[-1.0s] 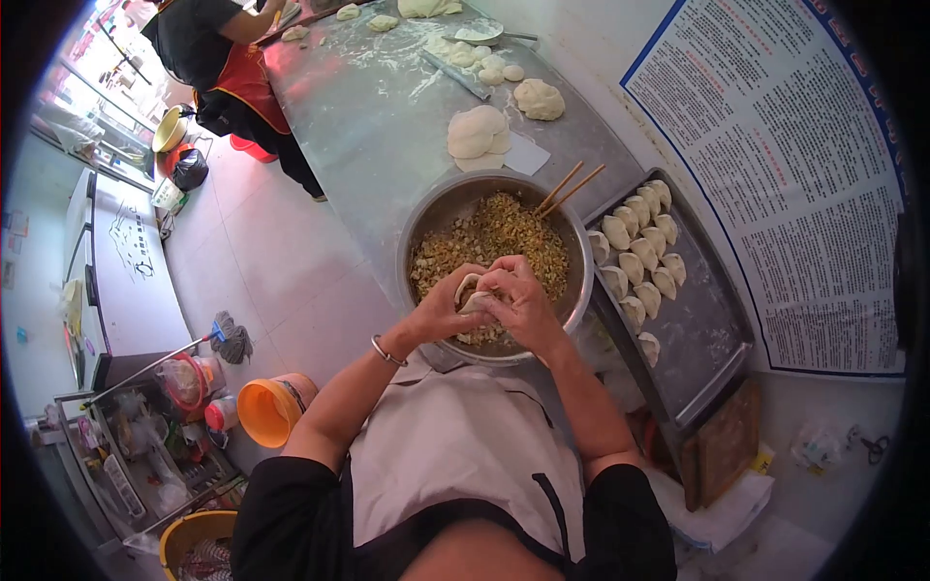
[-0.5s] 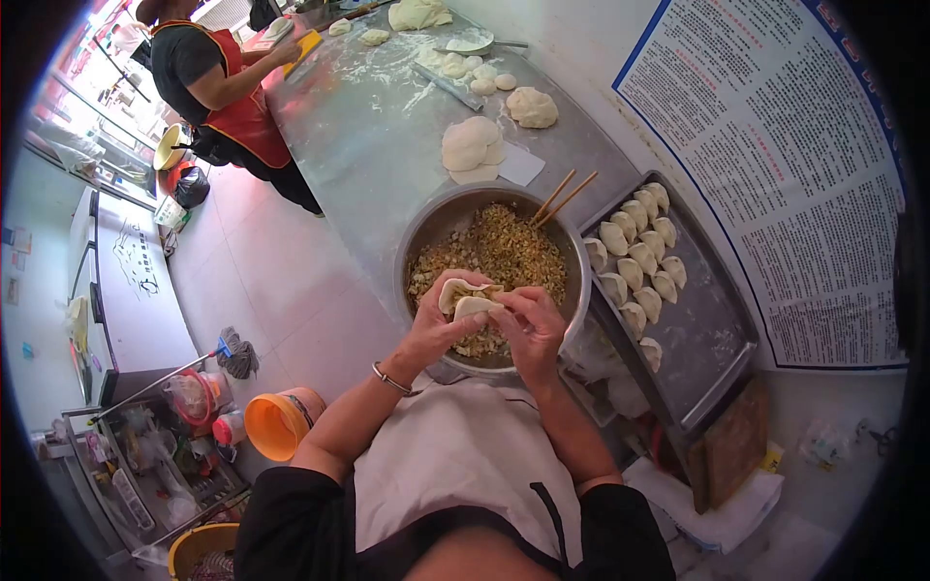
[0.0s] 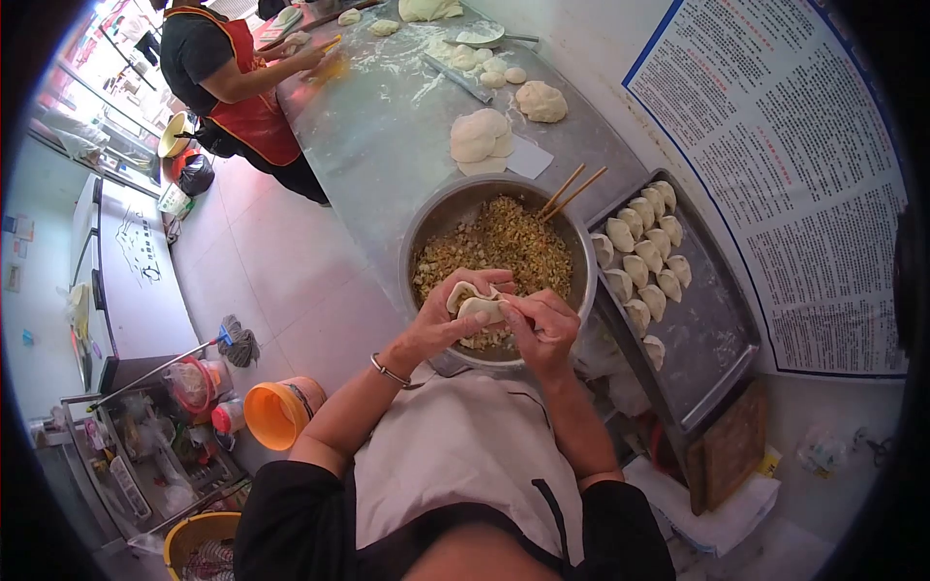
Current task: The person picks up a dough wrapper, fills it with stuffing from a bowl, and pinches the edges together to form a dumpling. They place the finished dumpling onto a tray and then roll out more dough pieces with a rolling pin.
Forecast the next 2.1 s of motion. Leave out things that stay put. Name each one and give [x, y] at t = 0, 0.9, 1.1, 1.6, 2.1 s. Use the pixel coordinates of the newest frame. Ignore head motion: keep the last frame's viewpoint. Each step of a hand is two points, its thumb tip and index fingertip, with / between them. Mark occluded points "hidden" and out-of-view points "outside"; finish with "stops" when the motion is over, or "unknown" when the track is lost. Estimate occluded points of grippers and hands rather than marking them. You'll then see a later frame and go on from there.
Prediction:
dough wrapper with filling: [477, 304] [475, 317] [478, 321] [495, 315] [517, 321]
left hand: [488, 316]/[490, 294] [488, 326]/[496, 277] [484, 316]/[494, 288] [484, 293]/[505, 291] [511, 295]/[513, 296]
right hand: [505, 310]/[508, 292] [497, 311]/[490, 301] [493, 317]/[491, 301] [500, 311]/[492, 283] [516, 308]/[518, 301]

